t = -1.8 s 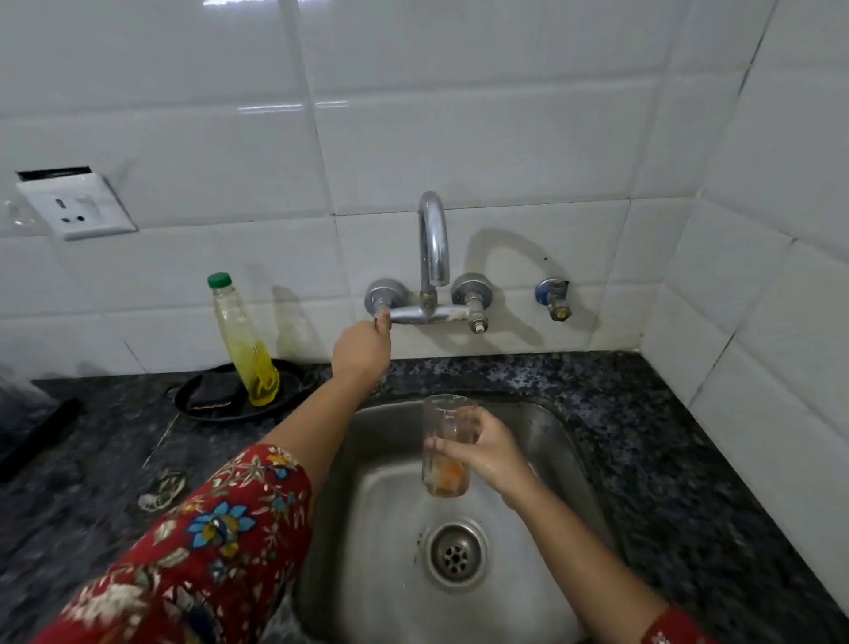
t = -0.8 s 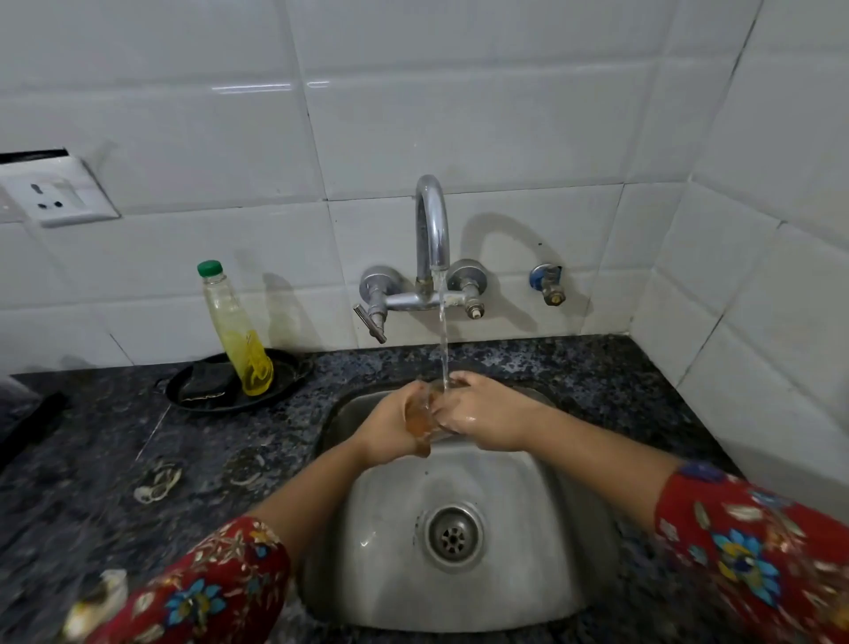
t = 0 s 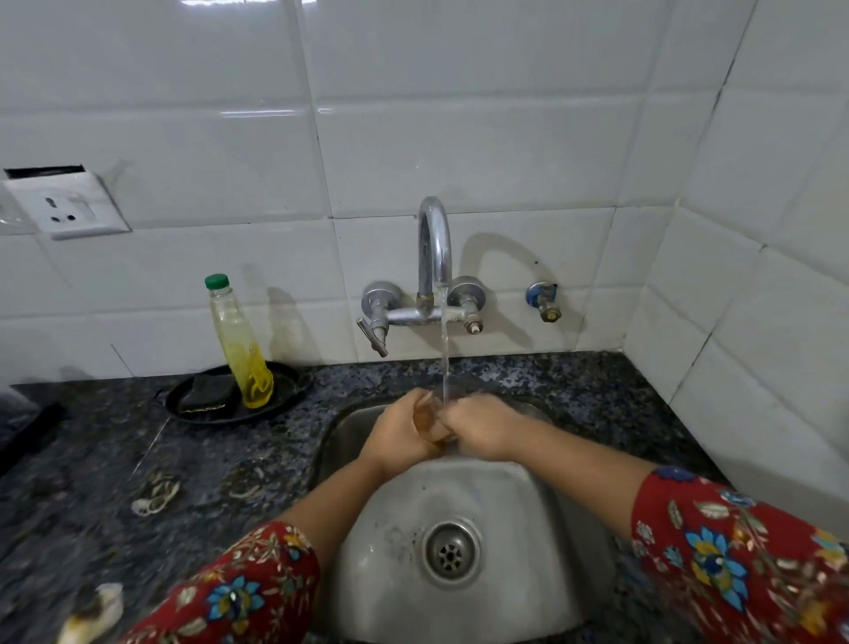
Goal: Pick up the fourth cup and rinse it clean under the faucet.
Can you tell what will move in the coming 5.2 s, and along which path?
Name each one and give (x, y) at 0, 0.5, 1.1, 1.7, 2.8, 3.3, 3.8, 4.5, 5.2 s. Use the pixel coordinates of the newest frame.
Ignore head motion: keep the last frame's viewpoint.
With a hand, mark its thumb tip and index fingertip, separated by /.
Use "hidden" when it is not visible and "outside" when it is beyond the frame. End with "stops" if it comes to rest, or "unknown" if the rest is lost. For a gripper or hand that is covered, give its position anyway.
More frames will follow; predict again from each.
clear drinking glass: (431, 420) (432, 422) (411, 467) (410, 442) (431, 420) (414, 455) (415, 449) (425, 418) (426, 418)
left hand: (448, 441)/(441, 414) (447, 442)/(442, 411) (377, 457)/(408, 417) (411, 480)/(421, 431) (442, 449)/(443, 411) (408, 483)/(408, 430) (433, 480)/(432, 461) (448, 438)/(432, 409) (450, 434)/(447, 417)
right hand: (461, 435)/(454, 449) (448, 448)/(443, 448) (426, 475)/(407, 462) (455, 464)/(420, 453) (451, 443)/(439, 448) (437, 476)/(413, 452) (451, 431)/(440, 456) (433, 369)/(431, 409) (441, 362)/(438, 396)

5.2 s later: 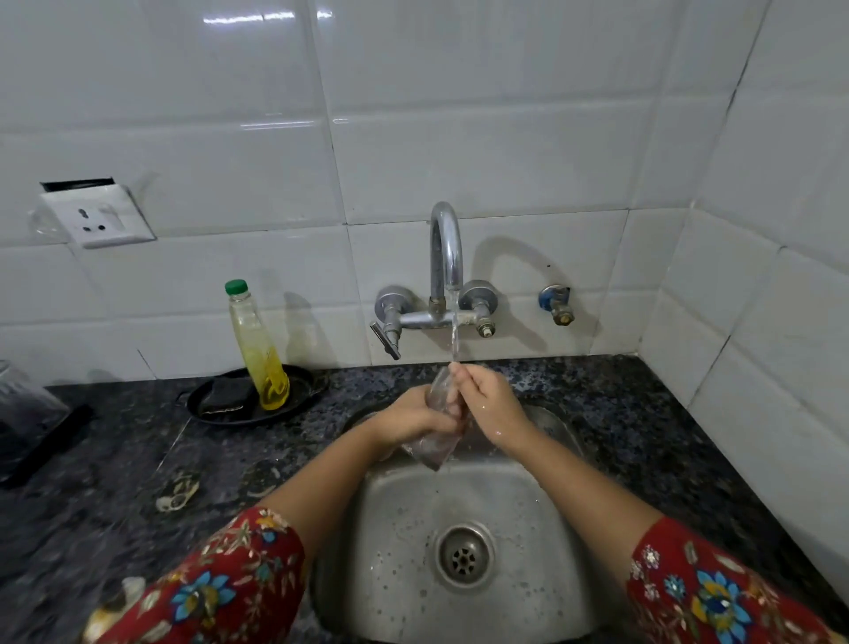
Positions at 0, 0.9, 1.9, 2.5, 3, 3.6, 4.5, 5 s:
clear drinking glass: (438, 420) (442, 409) (443, 392) (463, 430) (454, 419) (455, 412) (463, 446) (470, 439)
left hand: (462, 436)/(459, 419) (430, 387)/(468, 400) (471, 382)/(464, 388) (481, 385)/(479, 386) (416, 399)/(442, 420) (440, 375)/(452, 390) (478, 392)/(473, 395) (402, 333)/(366, 320)
right hand: (452, 364)/(449, 398) (453, 387)/(455, 357) (442, 443)/(453, 422) (453, 461)/(449, 440) (443, 415)/(471, 395) (452, 455)/(470, 430) (432, 467)/(444, 443) (442, 471)/(460, 436)

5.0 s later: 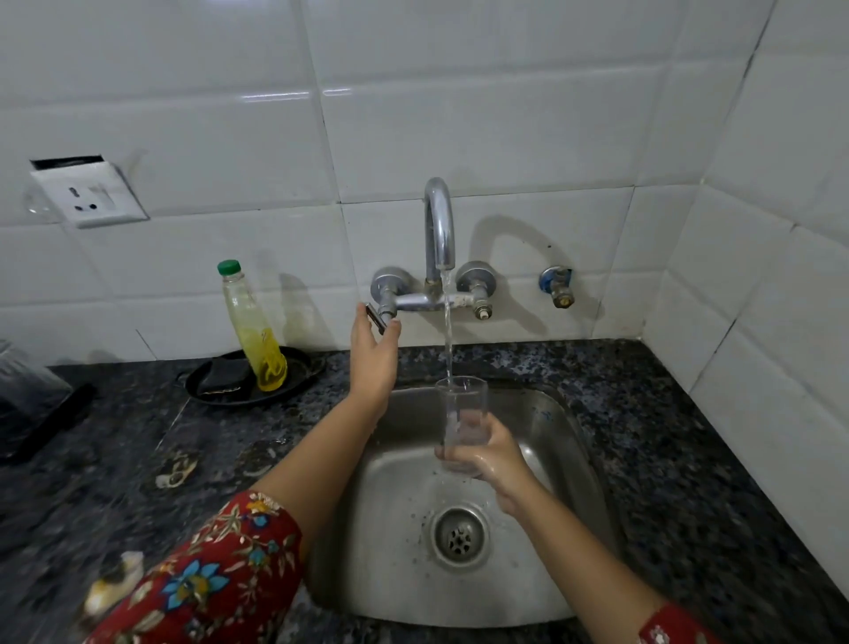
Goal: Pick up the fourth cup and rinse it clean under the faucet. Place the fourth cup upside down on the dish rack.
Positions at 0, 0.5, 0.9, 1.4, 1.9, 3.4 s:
clear drinking glass: (463, 422) (445, 427) (476, 429) (506, 410) (466, 413) outside
left hand: (395, 315)/(360, 302) (400, 316)/(384, 295) (416, 406)/(407, 388) (436, 441)/(436, 428) (376, 423)/(383, 408) outside
right hand: (434, 454)/(453, 419) (428, 460)/(459, 425) (480, 443)/(502, 415) (483, 424)/(527, 364) (454, 408)/(503, 381) outside

